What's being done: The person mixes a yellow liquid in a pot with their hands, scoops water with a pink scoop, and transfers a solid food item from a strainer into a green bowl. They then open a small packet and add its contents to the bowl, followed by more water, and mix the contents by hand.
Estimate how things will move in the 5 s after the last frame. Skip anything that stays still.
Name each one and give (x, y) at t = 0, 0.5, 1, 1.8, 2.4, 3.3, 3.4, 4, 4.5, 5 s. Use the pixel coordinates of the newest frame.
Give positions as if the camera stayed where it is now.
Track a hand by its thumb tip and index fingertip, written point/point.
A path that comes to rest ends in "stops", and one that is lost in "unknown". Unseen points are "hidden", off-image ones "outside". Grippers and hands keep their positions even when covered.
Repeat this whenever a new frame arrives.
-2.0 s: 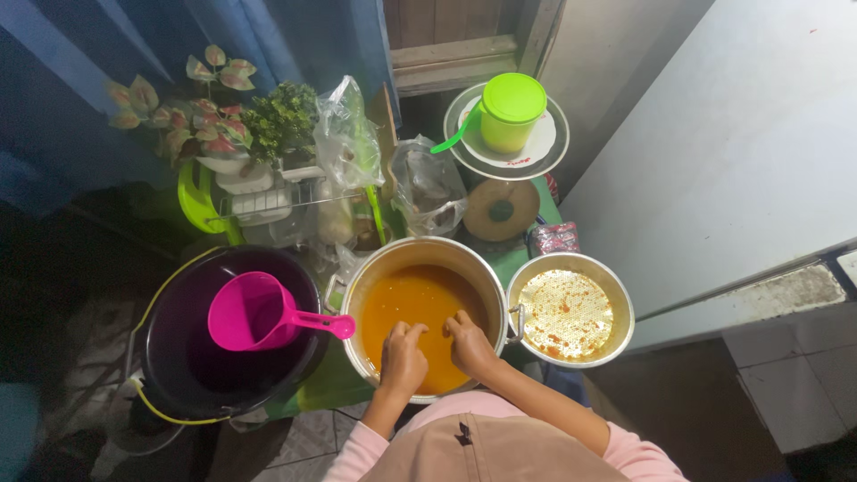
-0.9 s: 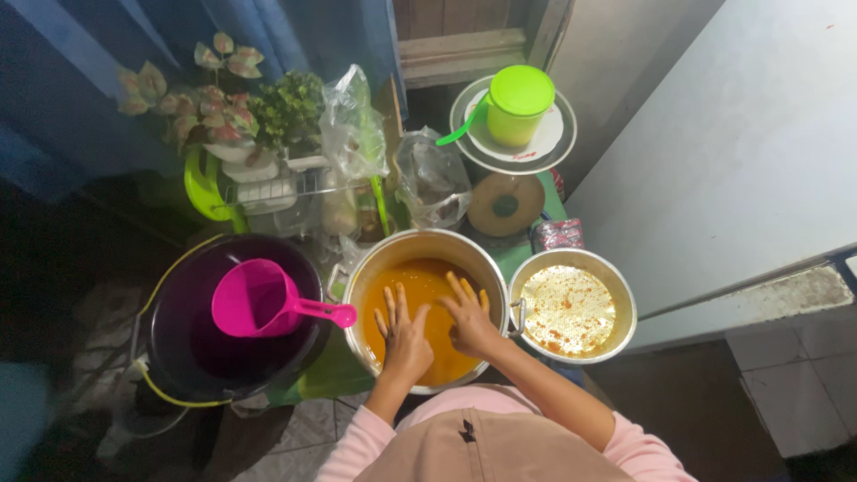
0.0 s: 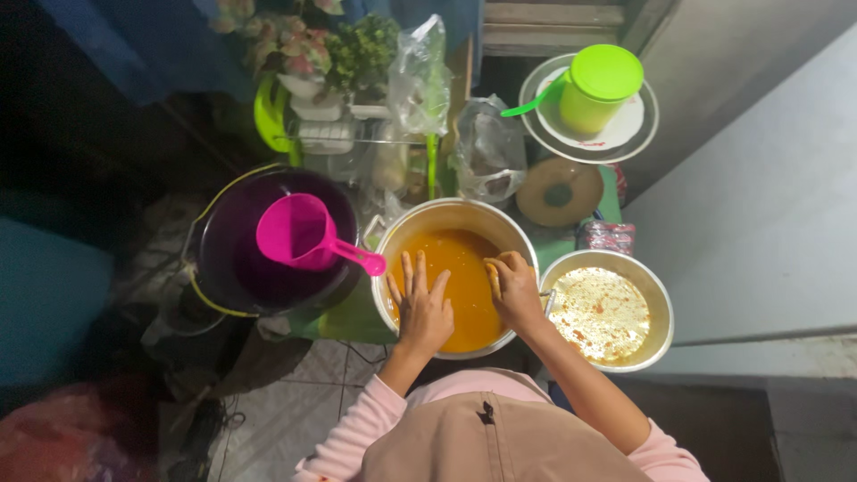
pink plastic scoop: (301, 233) (301, 233) (301, 233) (289, 225) (297, 225) (290, 241) (281, 236) (247, 218) (239, 227) (239, 236)
left hand: (449, 304)/(447, 271) (434, 307)/(427, 276) (404, 305)/(396, 277) (305, 297)/(288, 266) (291, 289)/(276, 261) (278, 284)/(269, 260) (276, 280)/(264, 257) (239, 247)/(228, 242) (234, 251)/(236, 250) (239, 267)/(236, 260)
right hand: (490, 271)/(487, 262) (581, 269)/(589, 246) (575, 282)/(583, 265) (329, 239)/(338, 225) (330, 243)/(349, 231) (309, 261)/(318, 255) (305, 257)/(319, 250) (288, 265)/(307, 253) (289, 271)/(302, 258) (299, 271)/(308, 256)

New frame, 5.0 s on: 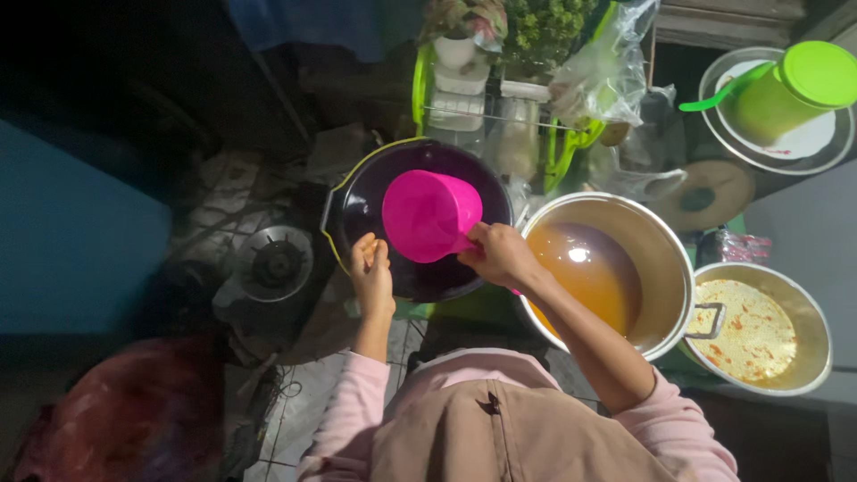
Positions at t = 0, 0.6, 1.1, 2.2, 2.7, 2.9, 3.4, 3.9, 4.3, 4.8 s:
pink plastic scoop: (431, 216) (427, 202) (426, 205) (422, 214) (422, 245) (425, 247) (418, 234) stops
left hand: (382, 243)/(374, 234) (374, 232)/(367, 224) (364, 223)/(366, 218) (378, 231)/(365, 226) (392, 225)/(371, 213) (402, 228)/(381, 212) (471, 263)/(454, 246) (515, 323)/(490, 302) (537, 345)/(515, 325) (545, 331)/(523, 308)
right hand: (462, 256)/(470, 242) (456, 252)/(466, 240) (453, 256)/(466, 243) (446, 260)/(458, 252) (446, 275)/(454, 265) (447, 275)/(455, 270) (559, 320)/(554, 304) outside outside outside

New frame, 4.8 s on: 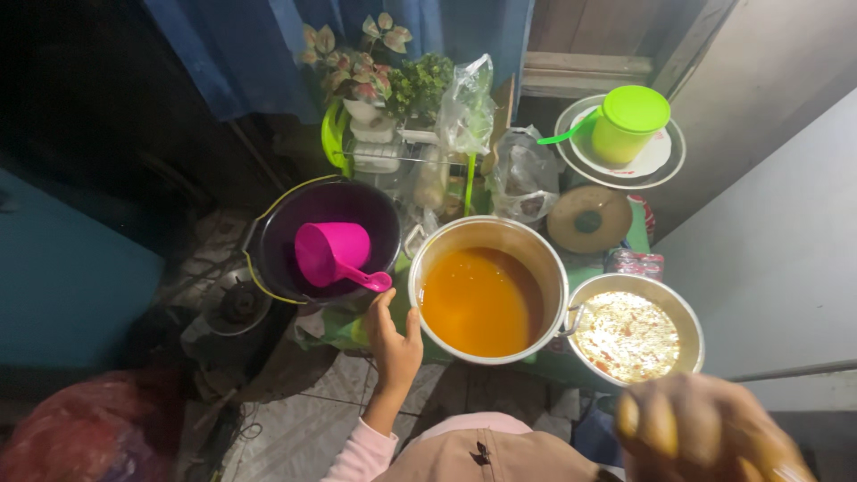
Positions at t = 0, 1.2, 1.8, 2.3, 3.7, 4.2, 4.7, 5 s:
left hand: (413, 311)/(392, 292) (511, 311)/(475, 275) (524, 321)/(490, 281) stops
right hand: outside/(753, 461) (537, 293)/(534, 270) (536, 298)/(538, 274) (535, 301)/(538, 278) (537, 305)/(541, 284) stops

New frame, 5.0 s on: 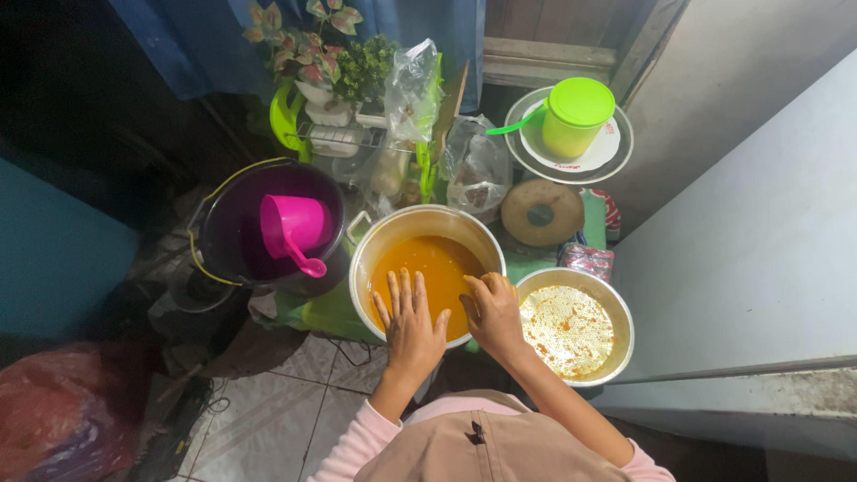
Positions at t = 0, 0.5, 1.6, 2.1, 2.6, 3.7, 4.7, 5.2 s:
left hand: (448, 313)/(417, 272) (430, 301)/(425, 296) (366, 257)/(351, 230) (330, 254)/(311, 225) (337, 239)/(315, 203) (407, 267)/(392, 228) (416, 278)/(418, 258) (414, 298)/(414, 276)
right hand: (463, 300)/(467, 279) (457, 297)/(459, 277) (397, 249)/(396, 215) (355, 243)/(353, 211) (356, 230)/(368, 196) (424, 262)/(440, 226) (525, 296)/(533, 286) (510, 371)/(524, 360)

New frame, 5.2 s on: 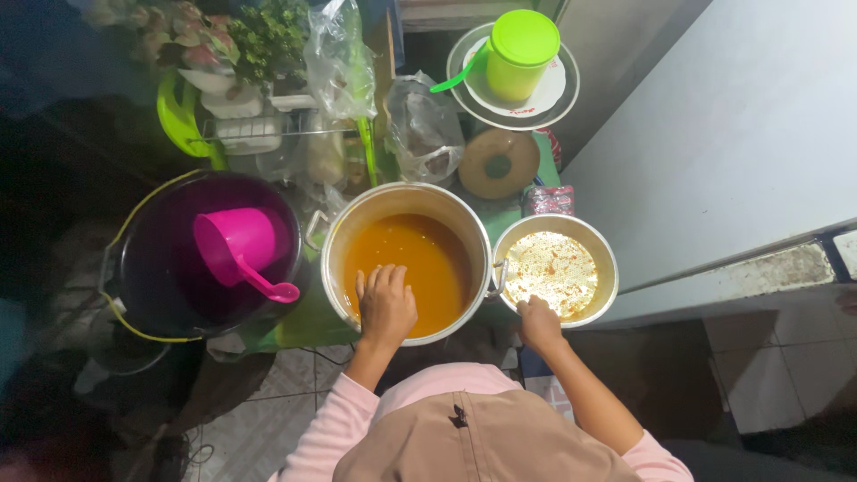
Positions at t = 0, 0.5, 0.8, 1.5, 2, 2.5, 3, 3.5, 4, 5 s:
round metal strainer: (556, 270) (564, 260) (566, 221) (478, 203) (463, 211) (429, 219) (411, 225) (400, 228) (398, 229) (375, 227)
red plastic bowl: hidden (515, 290) (515, 290) (515, 290) (548, 271) (549, 269) (554, 271) (588, 228) (508, 155) (575, 213)
clump of orange pulp: hidden hidden (527, 289) (527, 289) (539, 286) (540, 285) (546, 286) (573, 249) (480, 185) (576, 222)
left hand: (409, 290)/(403, 267) (416, 285)/(411, 263) (438, 262)/(430, 250) (444, 252)/(445, 239) (434, 263)/(433, 249) (410, 270)/(411, 260) (397, 274)/(398, 265) (388, 276)/(388, 268) (391, 277)/(395, 273) (374, 278)/(372, 272)
right hand: (513, 327)/(523, 313) (540, 306)/(537, 295) (540, 289)/(536, 277) (546, 275)/(537, 250) (557, 280)/(564, 268) (568, 287)/(587, 267) (587, 285)/(609, 284) (615, 257)/(626, 248) (542, 204)/(536, 196) (616, 242)/(630, 208)

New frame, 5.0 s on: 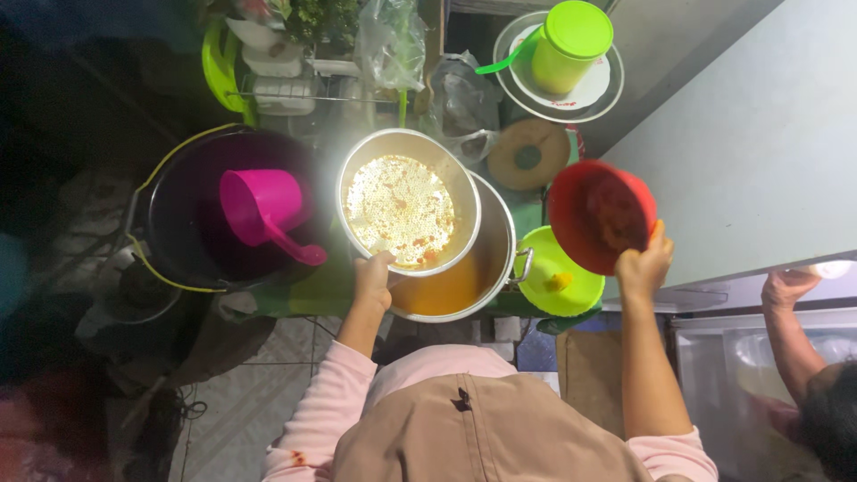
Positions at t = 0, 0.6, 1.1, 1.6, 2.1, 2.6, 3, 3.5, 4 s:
round metal strainer: (407, 202) (412, 202) (417, 198) (395, 185) (458, 201) (449, 211) (452, 212) (457, 209) (449, 207)
red plastic bowl: (603, 217) (594, 240) (599, 194) (566, 184) (448, 294) (438, 291) stops
clump of orange pulp: (616, 221) (550, 278) stops
left hand: (392, 254)/(389, 249) (395, 254)/(392, 248) (393, 249)/(392, 245) (369, 237)/(371, 231) (392, 222)/(392, 219) (386, 225)/(383, 227) (389, 223)/(378, 208) (392, 219)/(389, 217) (386, 217)/(385, 213)
right hand: (635, 251)/(654, 220) (615, 274)/(637, 247) (622, 236)/(624, 222) (593, 215)/(602, 204) (496, 248)/(495, 240) (530, 216)/(523, 193) (443, 253)/(430, 236) (412, 249)/(406, 241) (467, 216)/(450, 208)

